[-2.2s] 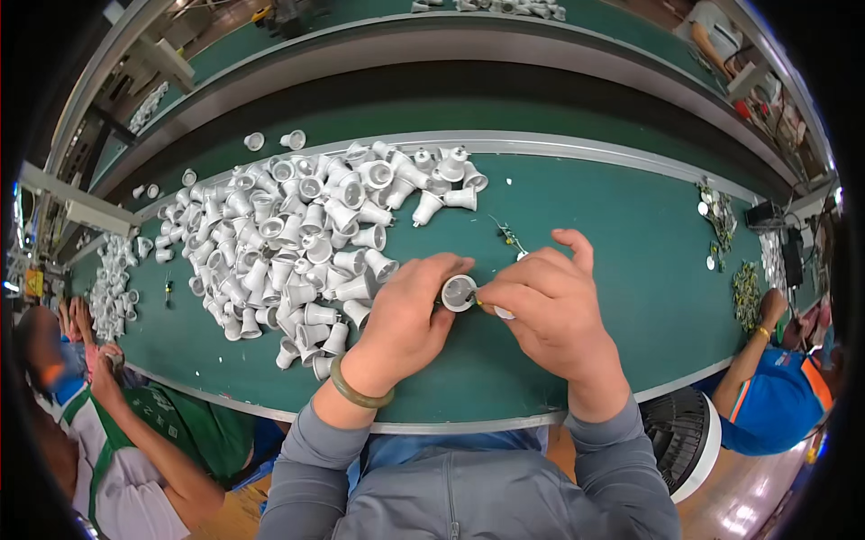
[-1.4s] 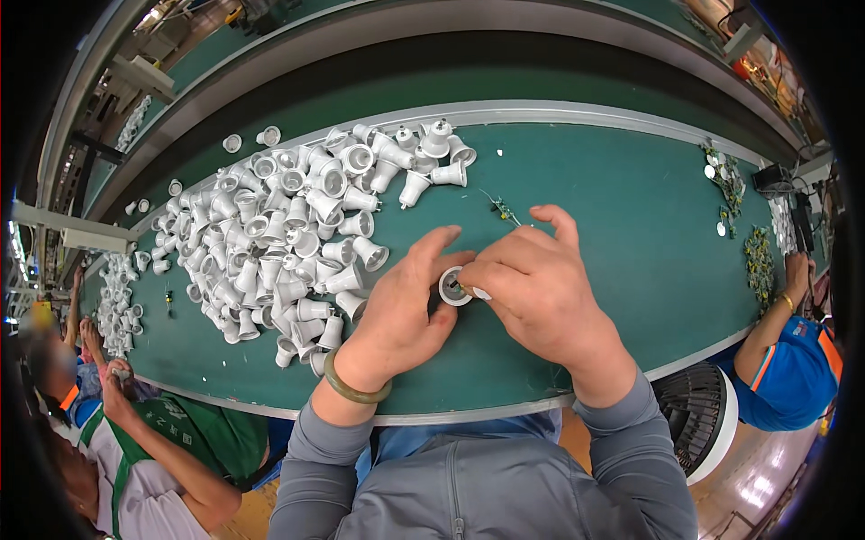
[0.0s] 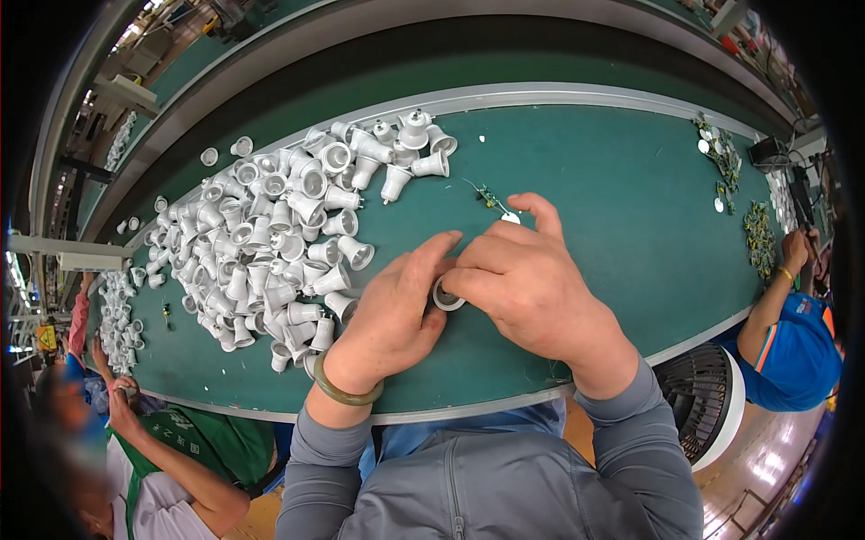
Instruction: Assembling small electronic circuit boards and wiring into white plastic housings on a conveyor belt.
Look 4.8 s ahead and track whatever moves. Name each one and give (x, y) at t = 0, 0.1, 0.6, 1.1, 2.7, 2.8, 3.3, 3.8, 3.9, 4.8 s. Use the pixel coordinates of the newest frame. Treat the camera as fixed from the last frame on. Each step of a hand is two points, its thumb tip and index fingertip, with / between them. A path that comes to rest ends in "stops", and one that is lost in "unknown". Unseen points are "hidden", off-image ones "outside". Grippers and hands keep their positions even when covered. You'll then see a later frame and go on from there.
white plastic lamp housing: (447, 293) (448, 293) (440, 287) (408, 289) (327, 334) (347, 324) (334, 270) (316, 98) (311, 100) (214, 150)
small circuit board with white LED disc: (450, 296) (450, 295) (449, 294) (452, 286) hidden (451, 264) hidden hidden hidden hidden
small circuit board with white LED disc: (491, 200) (491, 200) (491, 200) (491, 200) (491, 200) (491, 200) (499, 200) (471, 208) (471, 210) (446, 249)
left hand: (432, 310)/(454, 236) (432, 310)/(454, 236) (434, 306)/(447, 234) (429, 288)/(446, 250) (439, 288)/(449, 257) (452, 286)/(461, 250) (387, 238)/(391, 213) (314, 98)/(324, 89) (305, 111)/(312, 102) (424, 258)/(427, 248)
right hand: (474, 284)/(463, 291) (473, 284)/(463, 290) (457, 292)/(454, 293) (455, 280)/(443, 281) (456, 270)/(459, 265) (458, 260)/(462, 253) (511, 222)/(516, 202) (483, 210)/(485, 200) (484, 203)/(484, 197) (457, 253)/(449, 238)

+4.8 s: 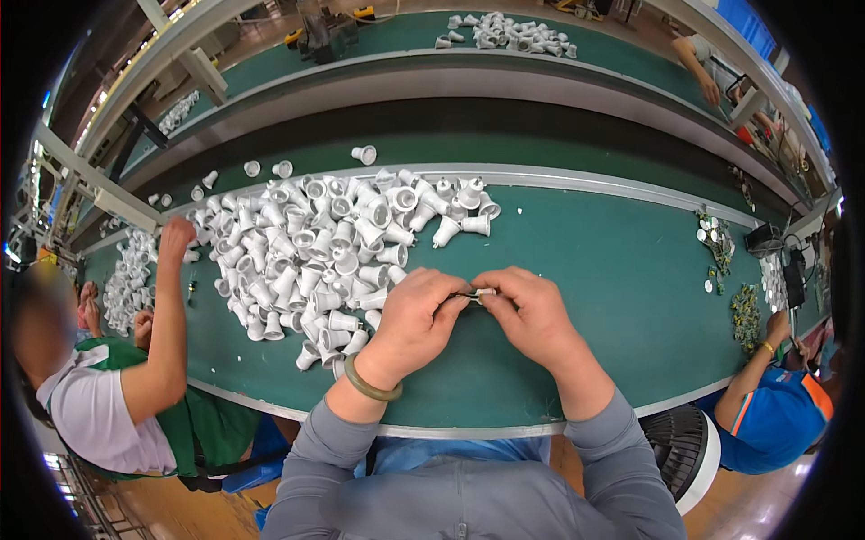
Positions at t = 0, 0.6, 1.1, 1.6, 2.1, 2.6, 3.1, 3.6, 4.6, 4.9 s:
small circuit board with white LED disc: (477, 294) (485, 300) (479, 315) (480, 300) (479, 301) (476, 299) (470, 302) (516, 259) (492, 302) (486, 303)
white plastic lamp housing: (446, 231) (446, 231) (446, 231) (446, 231) (446, 231) (446, 231) (446, 231) (451, 217) (475, 299) (475, 305)
left hand: (459, 298)/(463, 290) (472, 309)/(476, 305) (465, 310)/(475, 291) (458, 288)/(465, 294) (458, 292)/(460, 309) (456, 291)/(458, 303) (456, 291)/(456, 303) (454, 245)/(463, 222) (471, 310)/(475, 283) (472, 307)/(471, 288)
right hand: (486, 299)/(482, 285) (491, 293)/(485, 289) (491, 301)/(487, 297) (484, 312)/(479, 294) (480, 311)/(479, 298) (480, 306)/(480, 299) (484, 310)/(479, 303) (525, 270)/(520, 258) (500, 310)/(503, 303) (496, 313)/(500, 308)

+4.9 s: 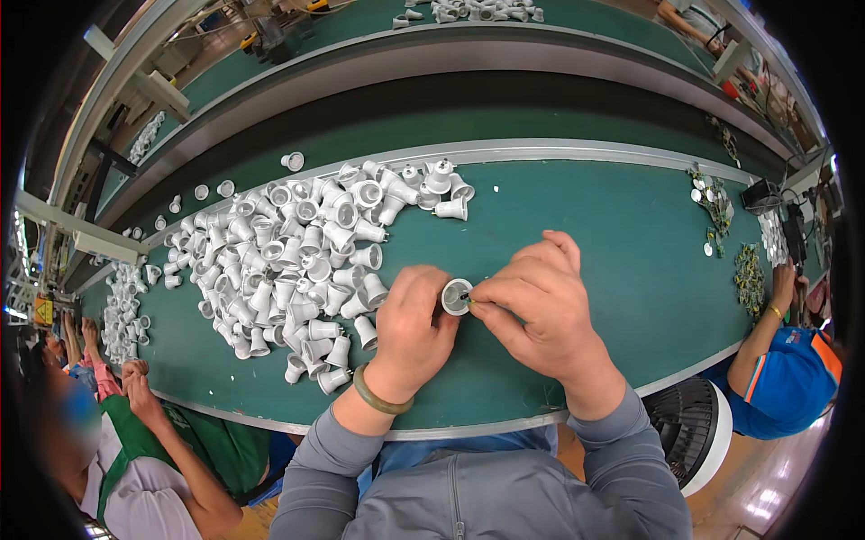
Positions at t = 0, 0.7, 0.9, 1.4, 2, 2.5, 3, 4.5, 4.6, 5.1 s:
small circuit board with white LED disc: (465, 297) (457, 303) (456, 305) (454, 303) (453, 291) (460, 284) (466, 279) (444, 248) (434, 226) hidden
white plastic lamp housing: (457, 297) (456, 303) (455, 303) (456, 301) (450, 287) (421, 283) (448, 286) (453, 253) (445, 229) hidden
left hand: (454, 299)/(449, 281) (450, 303)/(446, 287) (449, 303)/(447, 287) (447, 305)/(448, 289) (455, 302)/(451, 266) (440, 312)/(457, 298) (456, 292)/(464, 261) (443, 242)/(454, 232) (438, 218)/(449, 209) (376, 133)/(387, 126)
right hand: (478, 306)/(481, 301) (470, 308)/(472, 302) (469, 308)/(469, 301) (468, 308)/(467, 310) (462, 310)/(458, 288) (466, 303)/(472, 296) (488, 287)/(492, 276) (457, 273)/(459, 265) (454, 275)/(456, 269) (450, 273)/(452, 271)

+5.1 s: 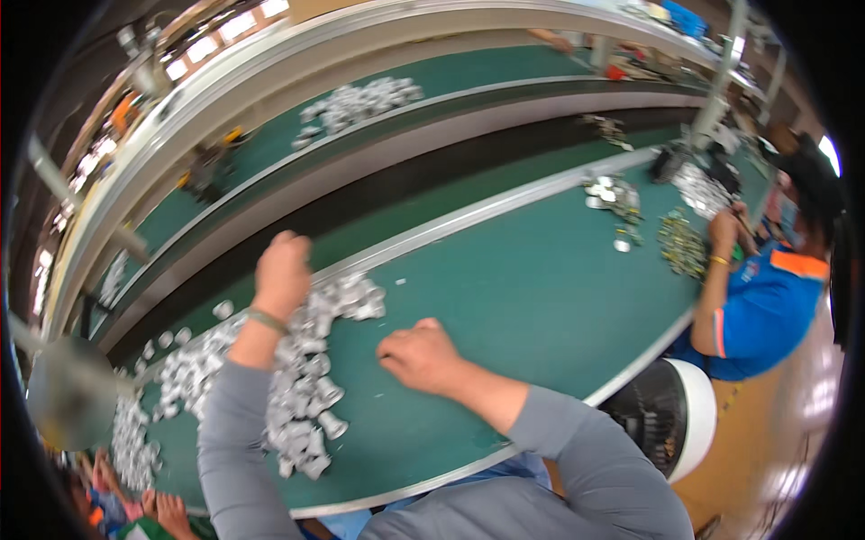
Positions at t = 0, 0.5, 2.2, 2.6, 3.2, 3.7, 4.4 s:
bunch of circuit boards with LED discs: (607, 130) (607, 130) (570, 123) (499, 166) (178, 429) (141, 467) (164, 431)
left hand: (296, 262)/(303, 255) (266, 281)/(268, 274) (446, 369)/(436, 327) (458, 349)/(443, 312) (293, 464)/(260, 453) (298, 460)/(257, 451) (289, 475)/(266, 461)
right hand: (386, 361)/(387, 359) (387, 357)/(387, 357) (569, 137)/(570, 129) (503, 148)/(498, 144) (209, 403)/(199, 401) (124, 418)/(106, 398) (412, 227)/(404, 209)

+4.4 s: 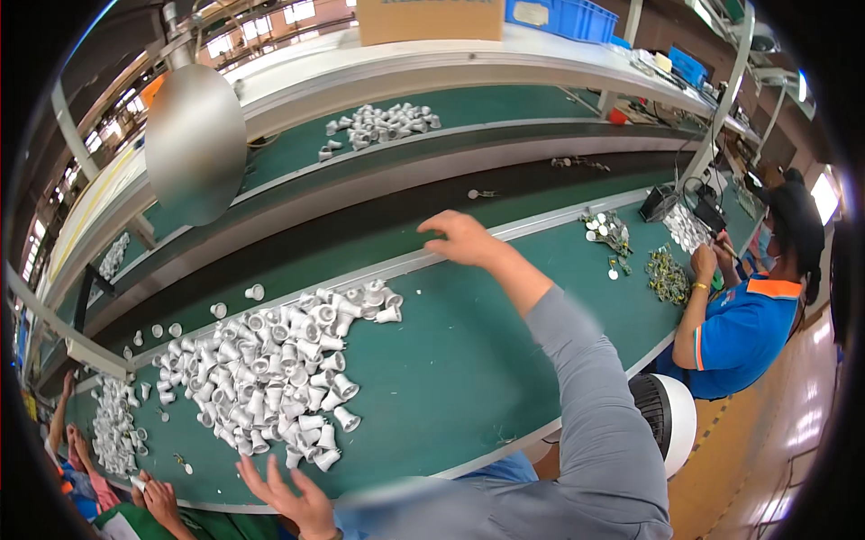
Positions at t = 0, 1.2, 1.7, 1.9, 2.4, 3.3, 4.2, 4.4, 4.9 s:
small circuit board with white LED disc: (481, 194) (355, 343) (383, 373) (381, 376) (385, 372) (381, 378) (381, 378) (381, 378) (395, 354)
left hand: (292, 471)/(271, 455) (381, 362)/(382, 342) (388, 374)/(396, 377) (392, 380)/(394, 380) (393, 381)/(389, 373) (385, 375)/(391, 377) (382, 374)/(391, 387) (384, 374)/(392, 388) (328, 376)/(341, 391)
right hand: (426, 249)/(420, 231) (382, 347)/(365, 334) (398, 360)/(390, 348) (399, 360)/(396, 353) (400, 364)/(398, 363) (402, 380)/(394, 371) (400, 383)/(390, 373) (399, 383)/(390, 373) (411, 359)/(404, 351)

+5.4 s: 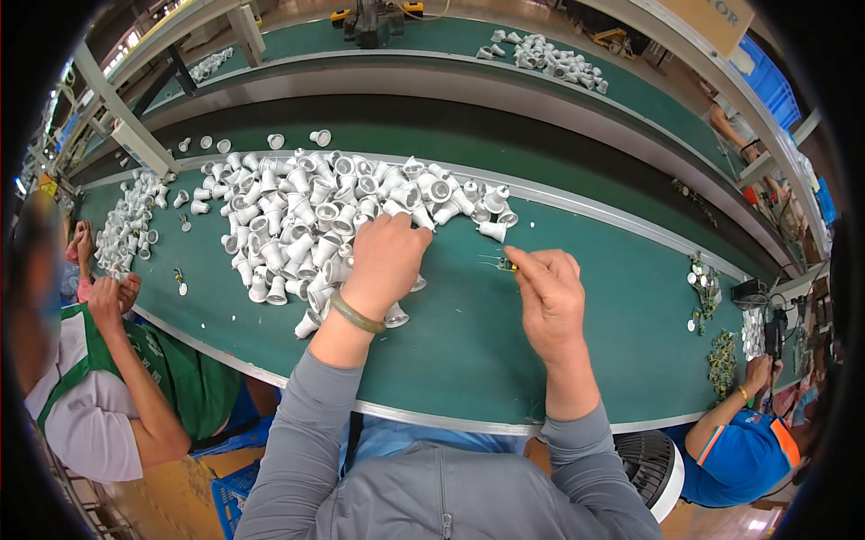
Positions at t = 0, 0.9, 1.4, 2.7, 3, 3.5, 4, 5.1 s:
small circuit board with white LED disc: (507, 265) (493, 295) (487, 298) (486, 303) (484, 301) (482, 308) (483, 307) hidden
white plastic lamp housing: (434, 261) (481, 295) (479, 296) (481, 301) (479, 298) (481, 303) (479, 302) (456, 274)
left hand: (403, 248)/(418, 240) (462, 306)/(478, 261) (467, 307)/(478, 269) (468, 309)/(478, 271) (463, 308)/(477, 271) (467, 312)/(485, 280) (468, 309)/(486, 282) (459, 304)/(476, 292)
right hand: (515, 278)/(509, 258) (509, 303)/(502, 298) (502, 304)/(495, 299) (505, 309)/(495, 303) (497, 311)/(496, 302) (497, 314)/(489, 308) (496, 315)/(487, 310) (481, 309)/(487, 304)

